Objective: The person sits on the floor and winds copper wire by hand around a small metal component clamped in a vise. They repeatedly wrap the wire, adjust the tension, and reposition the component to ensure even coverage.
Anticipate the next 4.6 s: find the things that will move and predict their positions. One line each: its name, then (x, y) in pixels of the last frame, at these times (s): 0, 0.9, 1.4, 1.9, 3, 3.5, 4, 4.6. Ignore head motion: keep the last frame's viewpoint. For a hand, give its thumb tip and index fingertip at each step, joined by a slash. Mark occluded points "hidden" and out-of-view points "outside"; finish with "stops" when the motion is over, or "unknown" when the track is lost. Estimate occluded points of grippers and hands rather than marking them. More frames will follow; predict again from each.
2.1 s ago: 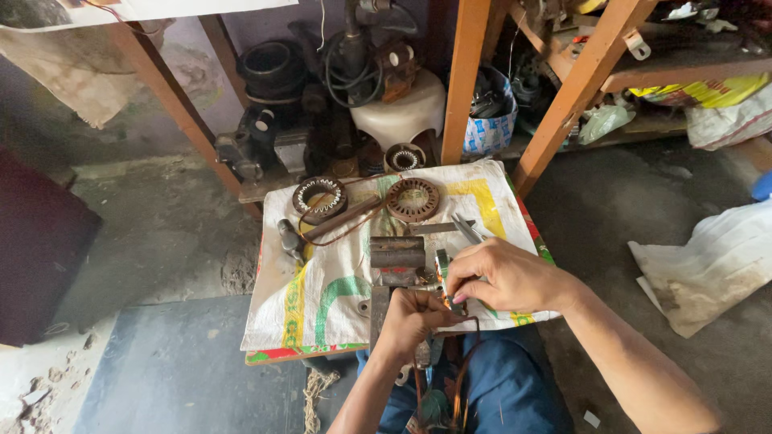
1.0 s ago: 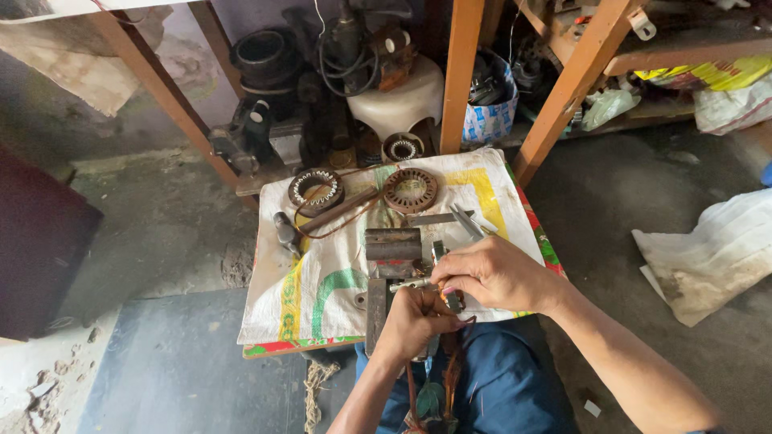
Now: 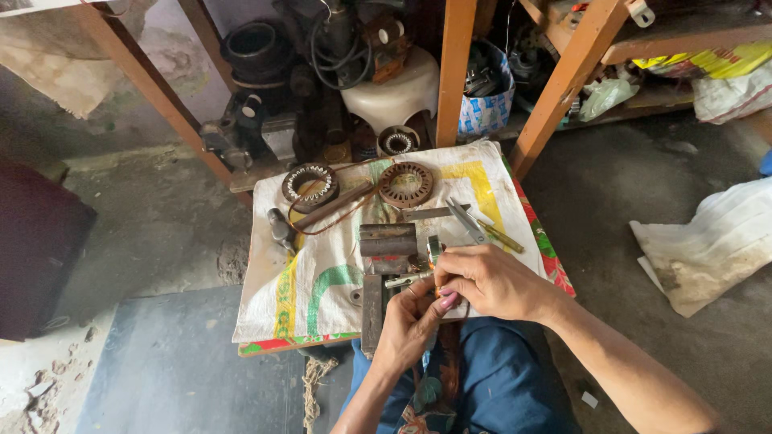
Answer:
copper wire coil: (449, 356) (458, 351) (470, 353) (467, 351) (466, 364) (469, 363) (469, 360) (453, 363)
left hand: (451, 298)/(452, 282) (453, 307)/(460, 312) (448, 314)/(454, 322) (442, 310)/(448, 319) (447, 323)/(451, 335) (451, 330)/(452, 342) stops
right hand: (443, 288)/(447, 283) (448, 293)/(446, 288) (464, 277)/(456, 274) (463, 301)/(455, 275) (455, 317)/(449, 309) (450, 308)/(451, 305) (455, 295)/(443, 281) (452, 324)/(453, 313)

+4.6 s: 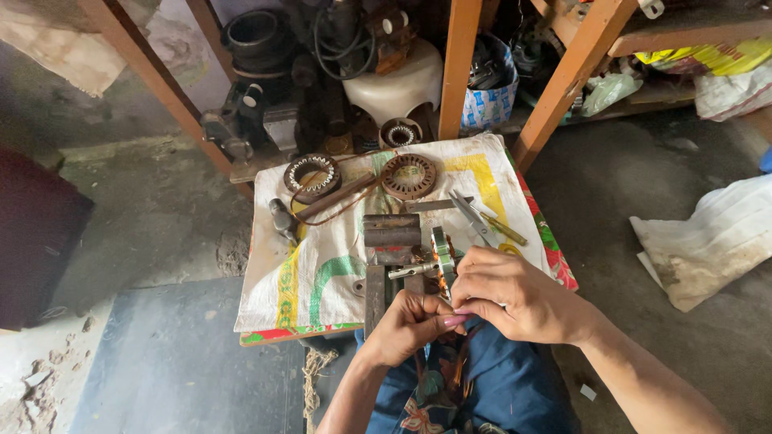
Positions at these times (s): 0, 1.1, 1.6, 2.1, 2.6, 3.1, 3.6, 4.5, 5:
left hand: (457, 320)/(459, 328) (459, 328)/(465, 330) (459, 333)/(466, 334) stops
right hand: (460, 313)/(461, 302) (482, 323)/(458, 310) (467, 324)/(447, 318) (464, 322)/(462, 316) (454, 313)/(473, 317) (478, 323)/(457, 320) (470, 328)/(450, 323) (463, 324)/(473, 318) (467, 290)/(459, 276)

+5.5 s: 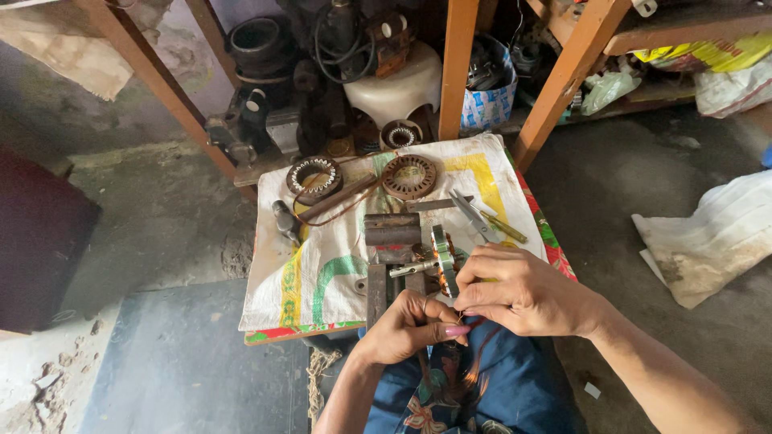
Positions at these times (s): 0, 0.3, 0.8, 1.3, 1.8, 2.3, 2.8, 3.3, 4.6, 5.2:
copper wire coil: (470, 352) (466, 353) (466, 354) (471, 342) (475, 335) (473, 335) (468, 337) stops
left hand: (459, 334)/(464, 333) (457, 334)/(463, 335) (459, 335)/(465, 336) (441, 305)/(449, 313) (426, 290)/(445, 291) (437, 305)/(434, 264) (426, 285)/(431, 279) (427, 278)/(430, 283) (433, 289)/(434, 300) (416, 282)/(430, 298)
right hand: (468, 320)/(462, 307) (474, 317)/(465, 310) (462, 316)/(475, 313) (464, 299)/(443, 287) (448, 305)/(432, 295) (447, 289)/(453, 297) (448, 290)/(450, 291) (450, 295)/(450, 293) (447, 285)/(454, 294) (436, 276)/(437, 278)

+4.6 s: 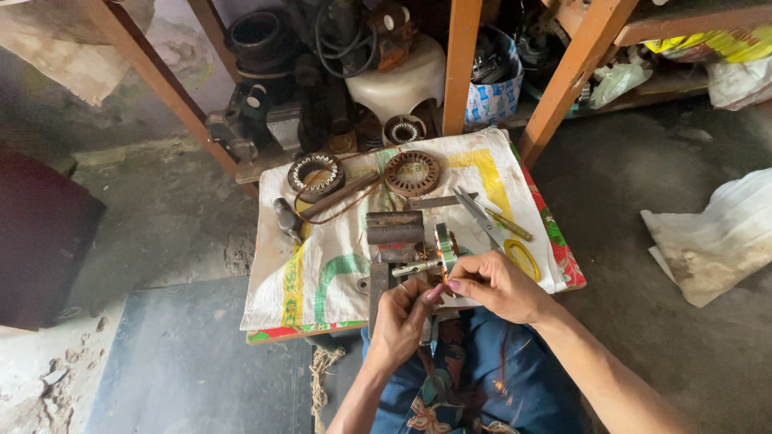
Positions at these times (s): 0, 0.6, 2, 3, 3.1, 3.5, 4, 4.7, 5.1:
copper wire coil: (470, 338) (471, 342) (459, 336) (463, 333) (462, 331) (465, 330) (474, 332) (457, 322) (468, 321)
left hand: (435, 291)/(437, 302) (419, 283)/(433, 300) (412, 281)/(429, 299) (409, 276)/(427, 278) (411, 276)/(430, 267) (411, 277)/(427, 276) (449, 292)/(464, 307) (398, 271)/(416, 267) (407, 284)/(421, 284)
right hand: (450, 287)/(457, 296) (439, 278)/(440, 279) (435, 267)/(439, 271) (431, 276)/(432, 278) (431, 276)/(429, 276) (432, 287)/(429, 278) (440, 264)/(439, 275) (445, 303)/(436, 290) (449, 285)/(458, 300)

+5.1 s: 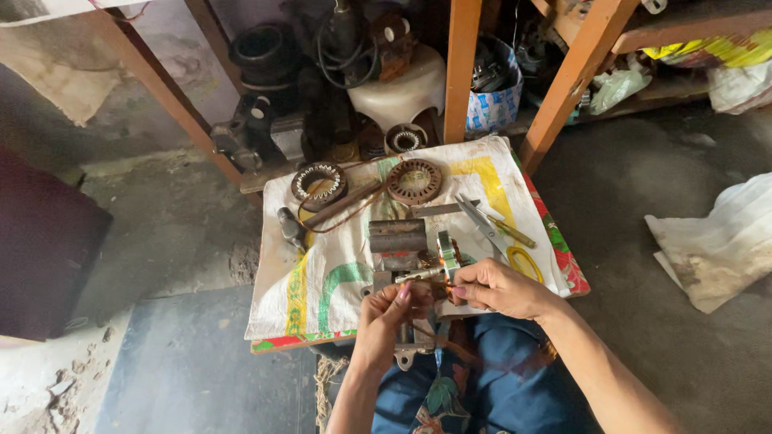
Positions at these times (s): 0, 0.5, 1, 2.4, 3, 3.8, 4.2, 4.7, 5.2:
copper wire coil: (470, 328) (467, 323) (464, 318) (448, 269) (514, 294) (482, 267) (483, 267) (492, 270) (495, 270)
left hand: (409, 291)/(423, 291) (411, 279)/(421, 274) (395, 279)/(411, 283) (336, 267)/(345, 255) (420, 281)/(432, 277) (437, 242)/(451, 234) (429, 250)/(442, 241) (447, 278)/(440, 257) (448, 295)/(429, 257)
right hand: (451, 292)/(460, 306) (450, 297)/(463, 308) (460, 300)/(465, 304) (534, 238)/(538, 253) (429, 326)/(423, 271) (468, 283)/(470, 286) (464, 280)/(473, 277) (465, 280)/(479, 274) (461, 286)/(477, 280)

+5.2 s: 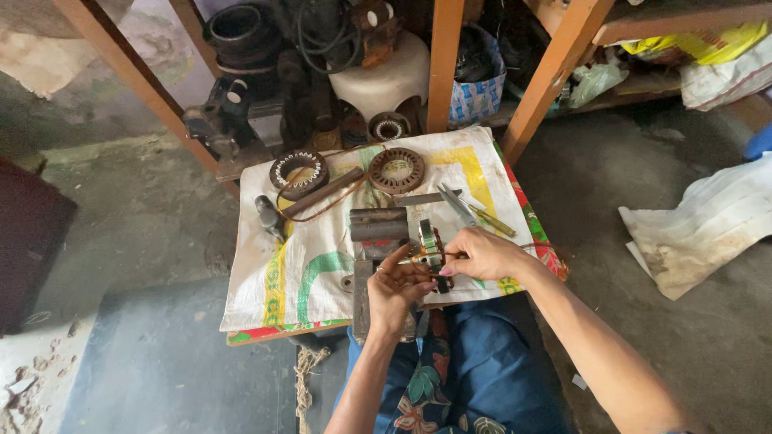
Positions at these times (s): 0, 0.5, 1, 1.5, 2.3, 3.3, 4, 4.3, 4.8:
copper wire coil: (476, 260) (475, 261) (476, 261) (477, 261) (491, 260) (484, 247) stops
left hand: (430, 286)/(411, 247) (430, 276)/(426, 265) (423, 264)/(420, 258) (422, 266)/(421, 258) (427, 266)/(429, 257) (416, 260)/(418, 256) (419, 262)/(420, 258) (422, 267)/(422, 262) (421, 271)/(422, 268)
right hand: (443, 276)/(459, 271) (444, 278)/(460, 273) (442, 279)/(463, 275) (441, 279)/(463, 276) (431, 261)/(428, 254) (443, 282)/(440, 266) (454, 266)/(449, 262) stops

